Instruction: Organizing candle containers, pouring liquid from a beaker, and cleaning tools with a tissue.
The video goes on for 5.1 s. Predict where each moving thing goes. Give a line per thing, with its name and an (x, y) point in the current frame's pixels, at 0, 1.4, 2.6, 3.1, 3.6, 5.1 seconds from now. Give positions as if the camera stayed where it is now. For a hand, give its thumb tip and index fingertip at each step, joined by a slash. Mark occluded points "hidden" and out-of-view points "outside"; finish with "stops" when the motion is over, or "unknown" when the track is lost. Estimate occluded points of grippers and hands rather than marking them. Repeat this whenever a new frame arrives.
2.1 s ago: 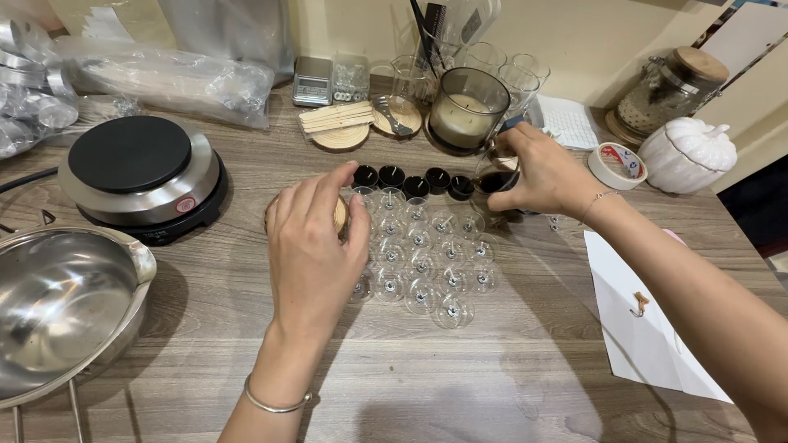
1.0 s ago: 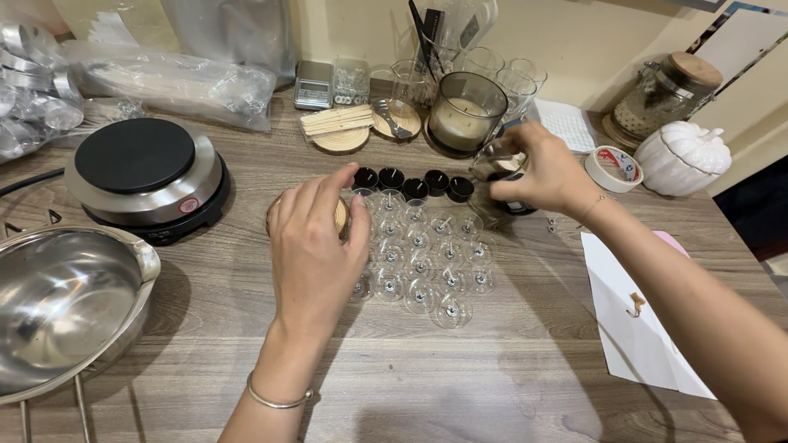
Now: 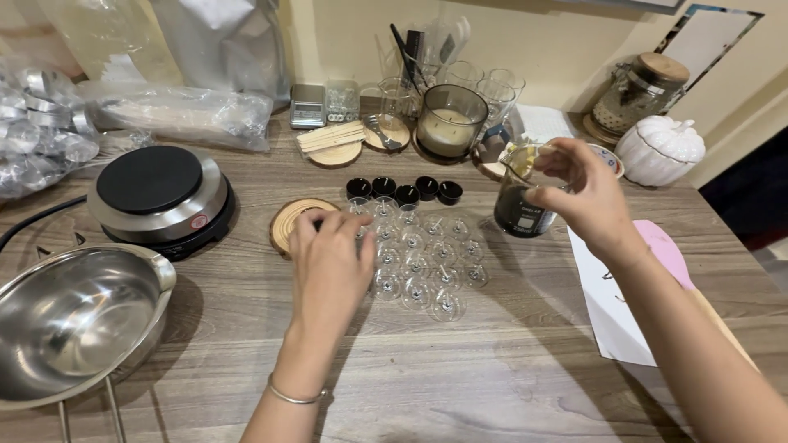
glass beaker of black wax: (528, 193) (523, 190) (564, 224) (538, 230) (535, 236) (573, 199)
plastic tealight cup with wick: (458, 229) (458, 229) (477, 232) (472, 199) stops
left hand: (372, 234)/(366, 217) (335, 223)/(336, 226) (478, 210)/(461, 217) (390, 215)/(381, 205) (378, 209)/(367, 196) (481, 195)/(470, 151)
right hand: (532, 195)/(542, 150) (530, 194)/(540, 141) (559, 228)/(572, 179) (528, 237)/(538, 193) (524, 243)/(531, 196) (573, 194)/(583, 152)

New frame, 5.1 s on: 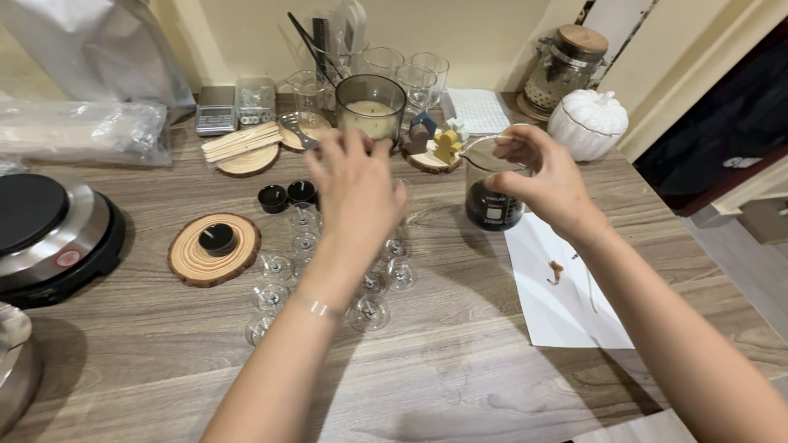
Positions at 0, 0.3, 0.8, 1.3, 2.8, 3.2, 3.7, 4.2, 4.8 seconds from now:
glass beaker of black wax: (495, 185) (460, 197) (452, 197) (447, 196) (449, 194) stops
left hand: (400, 191)/(383, 146) (322, 211)/(296, 169) (296, 221)/(264, 186) (293, 227)/(260, 196) (285, 227)/(252, 198) stops
right hand: (492, 181)/(502, 134) (446, 190)/(461, 150) (430, 192)/(447, 153) (427, 195)/(444, 143) (429, 193)/(449, 154) stops

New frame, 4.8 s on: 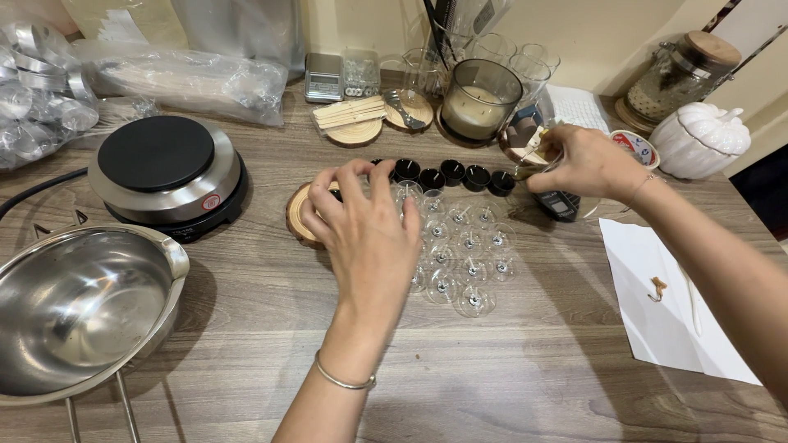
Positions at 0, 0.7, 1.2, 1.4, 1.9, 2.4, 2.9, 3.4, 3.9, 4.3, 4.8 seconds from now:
glass beaker of black wax: (550, 187) (569, 168) (585, 176) (588, 178) (592, 175) (601, 174) (639, 189) (640, 190) (635, 192) (619, 192) (617, 194)
left hand: (414, 200)/(387, 168) (405, 209)/(399, 196) (387, 191)/(392, 188) (391, 198)/(398, 198) (373, 193)/(380, 181) (428, 202)/(420, 184) (417, 201)/(407, 199) (421, 220)/(408, 203) (415, 230)/(408, 222) (424, 224)/(415, 215) (438, 225)/(428, 211)
right hand: (533, 182)/(553, 145) (570, 157)/(583, 126) (588, 164)/(609, 119) (595, 171)/(607, 128) (593, 173)/(604, 125) (603, 171)/(621, 119) (645, 188)/(662, 135) (647, 193)/(666, 136) (638, 195)/(654, 138) (619, 196)/(637, 144) (620, 199)/(635, 146)

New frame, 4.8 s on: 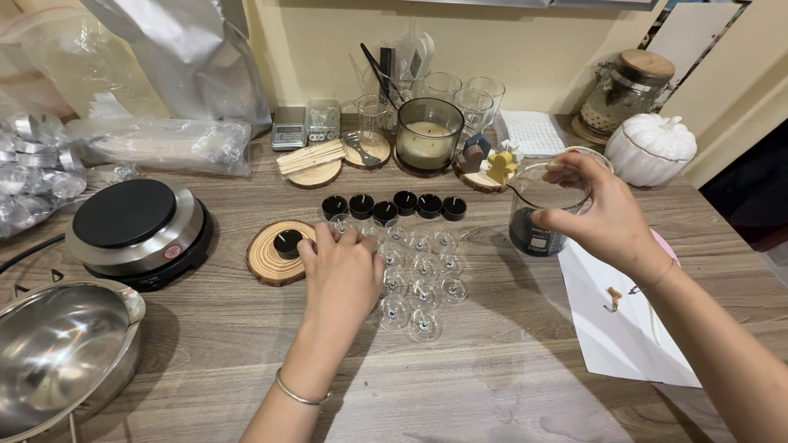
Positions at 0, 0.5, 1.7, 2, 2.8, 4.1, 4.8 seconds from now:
glass beaker of black wax: (542, 212) (544, 213) (548, 215) (548, 215) (536, 213) (534, 212) (499, 200)
left hand: (381, 256)/(373, 243) (392, 257)/(386, 243) (403, 255)/(384, 239) (406, 257)/(381, 235) (400, 246)/(363, 220) (409, 254)/(371, 222) (402, 258)/(362, 230)
right hand: (541, 216)/(553, 166) (542, 217)/(553, 171) (547, 219)/(559, 173) (546, 220)/(558, 175) (533, 218)/(545, 174) (531, 219)/(545, 169) (503, 203)/(507, 153)

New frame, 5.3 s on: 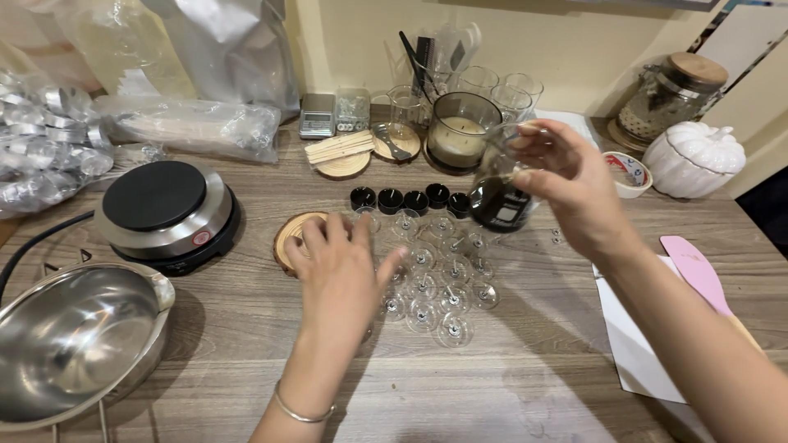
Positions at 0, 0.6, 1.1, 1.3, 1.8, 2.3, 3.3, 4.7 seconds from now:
glass beaker of black wax: (507, 181) (459, 185) (519, 207) (534, 212) (494, 195) (511, 205) (530, 222) (587, 290)
left hand: (411, 258)/(363, 220) (316, 217)/(309, 193) (383, 233)/(338, 218) (386, 235)/(339, 216) (372, 233)/(339, 217) (388, 237)/(345, 232) (378, 235)/(347, 236) (736, 405)/(698, 349)
right hand: (519, 177)/(521, 131) (450, 190)/(458, 134) (524, 215)/(529, 154) (537, 219)/(545, 156) (497, 201)/(503, 143) (513, 215)/(521, 151) (534, 229)/(542, 164) outside/(780, 377)

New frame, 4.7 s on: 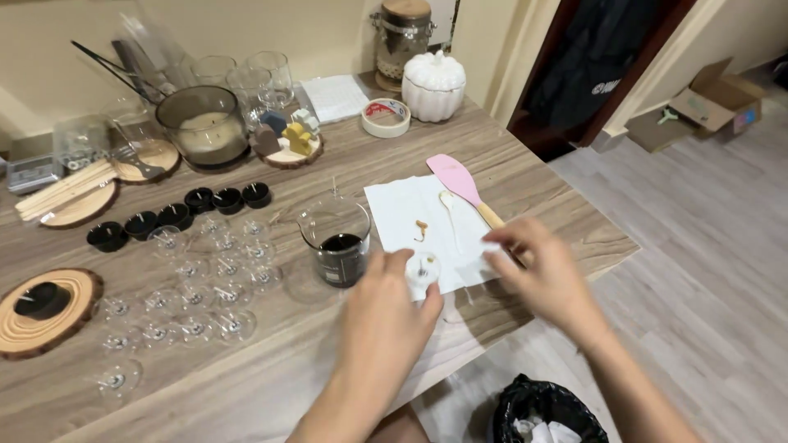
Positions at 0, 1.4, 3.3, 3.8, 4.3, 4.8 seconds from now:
pink spatula with wooden handle: (484, 212) (516, 199) stops
clear tealight cup with wick: (422, 269) (437, 279) (428, 240) (426, 241) (430, 240) (440, 242)
left hand: (434, 284)/(409, 250) (450, 297)/(428, 261) (432, 254)/(411, 224) (433, 252)/(413, 226) (437, 254)/(417, 225) (442, 269)/(438, 225)
right hand: (490, 255)/(488, 242) (558, 247)/(564, 236) unknown

